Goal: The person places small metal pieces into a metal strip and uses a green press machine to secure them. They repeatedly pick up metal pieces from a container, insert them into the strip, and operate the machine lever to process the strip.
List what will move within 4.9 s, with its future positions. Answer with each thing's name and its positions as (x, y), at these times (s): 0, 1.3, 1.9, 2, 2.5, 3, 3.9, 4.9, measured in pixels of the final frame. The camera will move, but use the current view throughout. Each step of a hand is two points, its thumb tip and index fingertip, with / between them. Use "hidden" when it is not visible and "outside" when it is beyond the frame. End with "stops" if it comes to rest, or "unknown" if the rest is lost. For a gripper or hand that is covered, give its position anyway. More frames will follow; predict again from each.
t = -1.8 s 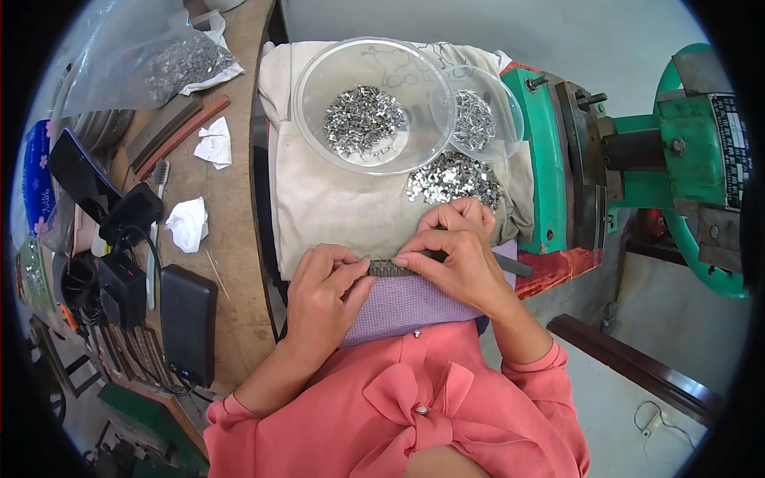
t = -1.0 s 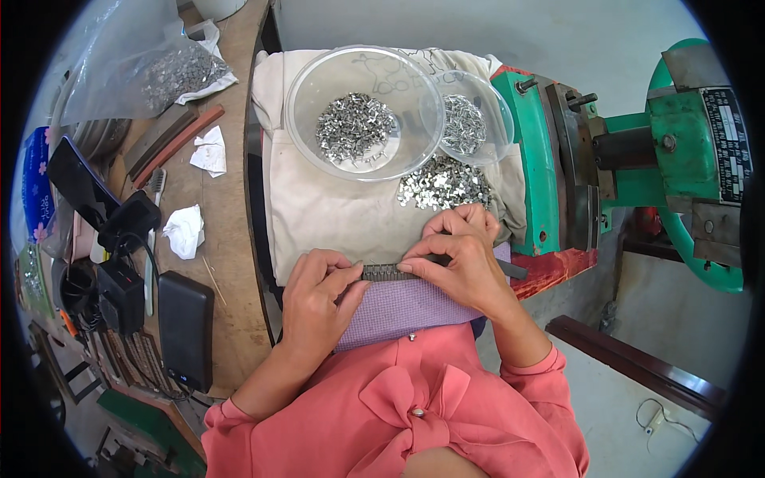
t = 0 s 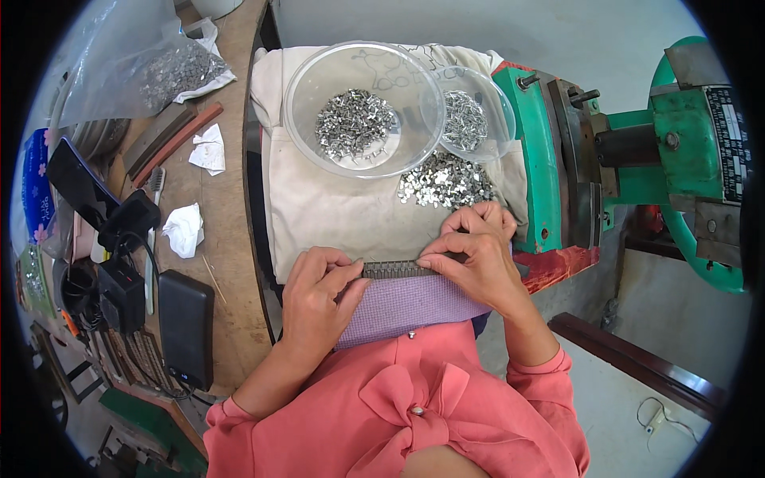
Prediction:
right hand: (423, 266)/(428, 255) (434, 264)/(435, 256) (434, 265)/(438, 255) (437, 265)/(441, 256) (454, 249)/(459, 244) (439, 268)/(443, 259) (473, 128)/(479, 120) (430, 269)/(437, 259)

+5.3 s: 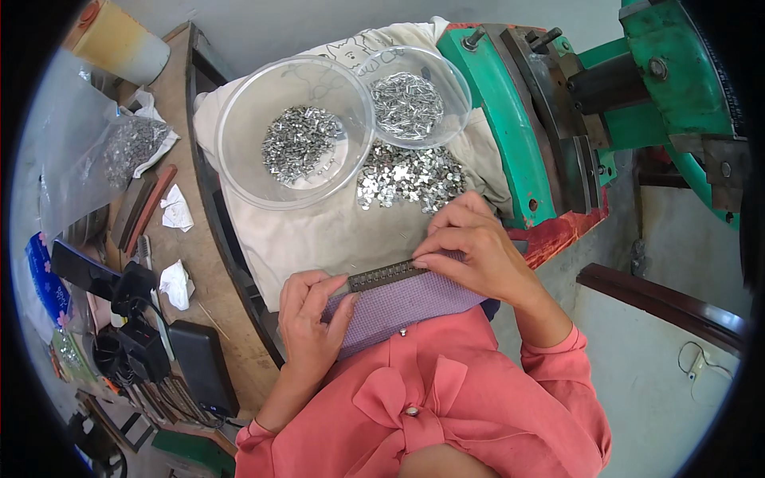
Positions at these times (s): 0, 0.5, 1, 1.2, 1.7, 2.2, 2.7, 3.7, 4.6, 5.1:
slotted dark metal strip: (387, 275) (391, 274) (391, 274) (391, 273) (390, 275) (384, 275) (387, 276) (549, 222) (570, 182) (571, 173)
flat plain metal bar: (518, 246) (501, 249) (502, 246) (501, 246) (500, 250) (394, 279) (380, 282) (570, 223) (579, 188) (575, 171)
left hand: (351, 300)/(343, 275) (350, 297)/(345, 283) (349, 297)/(343, 285) (348, 298)/(343, 284) (349, 300)/(344, 285) (342, 287)/(338, 282) (366, 284)/(352, 286) (509, 215)/(534, 200) (555, 211)/(579, 190) (543, 211)/(578, 185)
right hand: (425, 263)/(424, 253) (492, 266)/(501, 254) (502, 257)/(510, 233) (504, 258)/(510, 234) (501, 261)/(508, 242) (426, 281)/(424, 260) (422, 278)/(415, 257) (559, 239)/(583, 226) (570, 221)/(585, 208) (581, 169)/(573, 166)

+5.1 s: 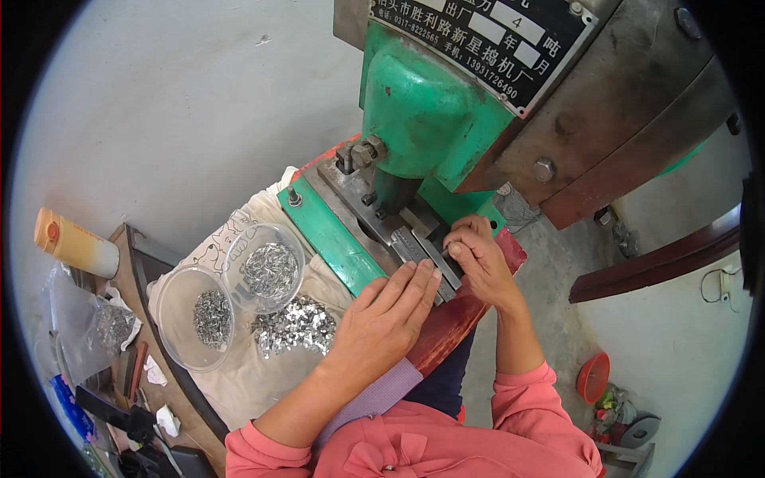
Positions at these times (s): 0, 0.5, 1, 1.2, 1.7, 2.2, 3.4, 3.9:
slotted dark metal strip: (423, 264) (426, 266) (426, 266) (426, 263) (399, 229) (400, 229) (400, 233) (426, 260)
flat plain metal bar: (424, 262) (427, 264) (427, 264) (427, 260) (400, 227) (401, 227) (401, 230) (427, 257)
sliding steel die holder: (424, 263) (427, 265) (425, 264) (424, 264) (402, 230) (404, 231) (404, 233) (425, 259)
left hand: (410, 311)/(433, 273) (419, 314)/(387, 242) (426, 308)/(390, 244) (424, 302)/(389, 239) (407, 257)/(363, 200) (408, 252)/(362, 195) (410, 250)/(365, 192) (430, 298)/(392, 234)
right hand: (446, 247)/(444, 245) (452, 241)/(443, 235) (675, 142)/(674, 133) (692, 119)/(691, 112) unknown

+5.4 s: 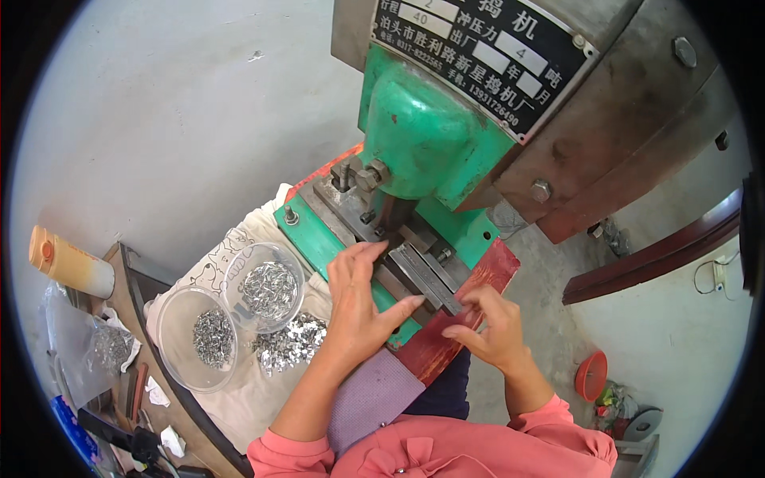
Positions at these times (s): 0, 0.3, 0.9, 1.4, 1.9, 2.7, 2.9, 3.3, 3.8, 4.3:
slotted dark metal strip: (432, 284) (440, 294) (368, 399) (311, 417) (315, 413) (291, 432) (268, 417) (173, 324) (250, 407) (258, 433)
flat plain metal bar: (433, 282) (442, 291) (369, 395) (311, 412) (393, 371) (408, 361) (411, 359) (418, 354) stops
left hand: (416, 303)/(386, 247) (408, 322)/(398, 289) (354, 412)/(348, 387) (310, 424)/(303, 409) (322, 436)/(304, 410) (276, 428)/(298, 420) (242, 426)/(265, 419) (171, 353)/(167, 333) (234, 434)/(241, 412) (240, 453)/(255, 435)
right hand: (449, 315)/(467, 305) (452, 321)/(464, 311) (397, 403)/(396, 386) (338, 414)/(315, 404) (406, 376)/(394, 364) (312, 418)/(278, 413) (303, 400)/(275, 390) (316, 387)/(310, 382) (317, 384)/(316, 380) (296, 415)/(294, 410)

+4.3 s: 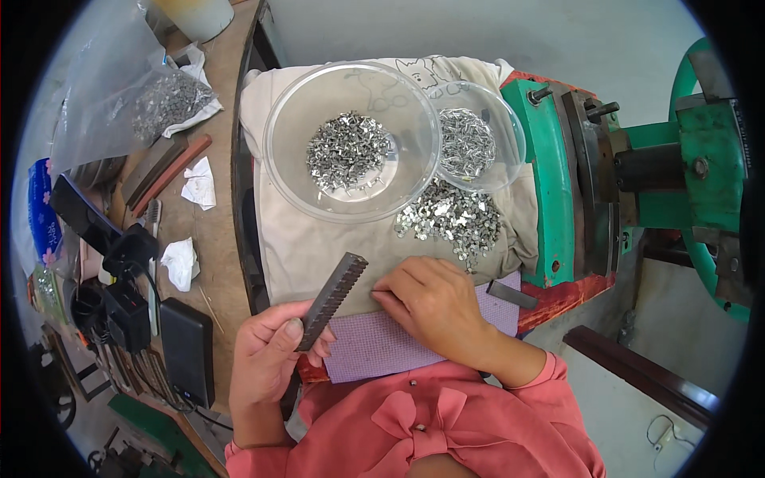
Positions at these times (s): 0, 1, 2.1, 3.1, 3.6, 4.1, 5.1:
slotted dark metal strip: (331, 301) (340, 299) (344, 296) (423, 314) stops
left hand: (291, 321)/(317, 300) (305, 308)/(329, 298) (307, 308)/(333, 295) (381, 266)/(403, 226) (365, 293)/(379, 275) (386, 263)/(389, 252) (372, 281)/(374, 270)
right hand: (382, 296)/(389, 290) (452, 244)/(457, 238) (422, 287)/(427, 282) (438, 324)/(434, 300) (444, 273)/(442, 257) (428, 260)/(428, 250) (421, 287)/(420, 274)

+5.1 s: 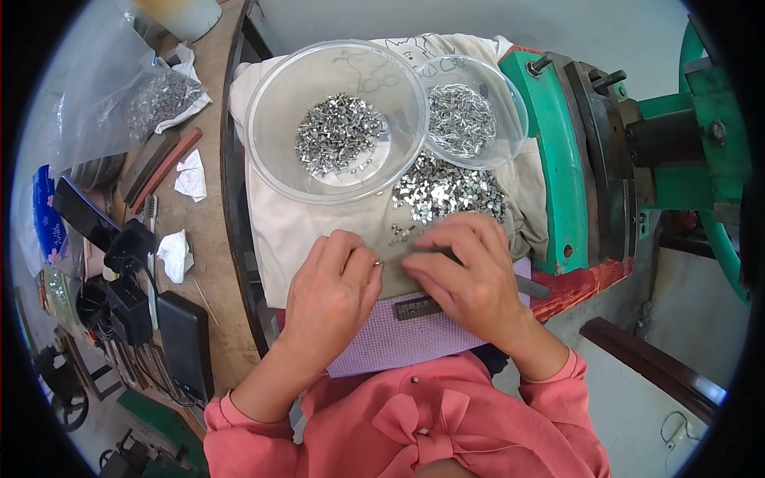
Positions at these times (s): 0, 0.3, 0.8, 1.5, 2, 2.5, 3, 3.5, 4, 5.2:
left hand: (370, 270)/(371, 259) (372, 270)/(374, 259) (386, 303)/(386, 294) (399, 316)/(399, 308) (406, 317)/(404, 305) (410, 319)/(410, 308) (412, 317)/(414, 311) (411, 320)/(415, 309) (412, 317)/(413, 310) (422, 319)/(422, 308)
right hand: (422, 277)/(419, 262) (405, 253)/(401, 238) (404, 245)/(406, 234) (431, 286)/(434, 275) (419, 258)/(422, 249) (428, 261)/(429, 250) (441, 305)/(444, 294) (428, 255)/(434, 248) (450, 297)/(452, 287) (434, 267)/(436, 257)

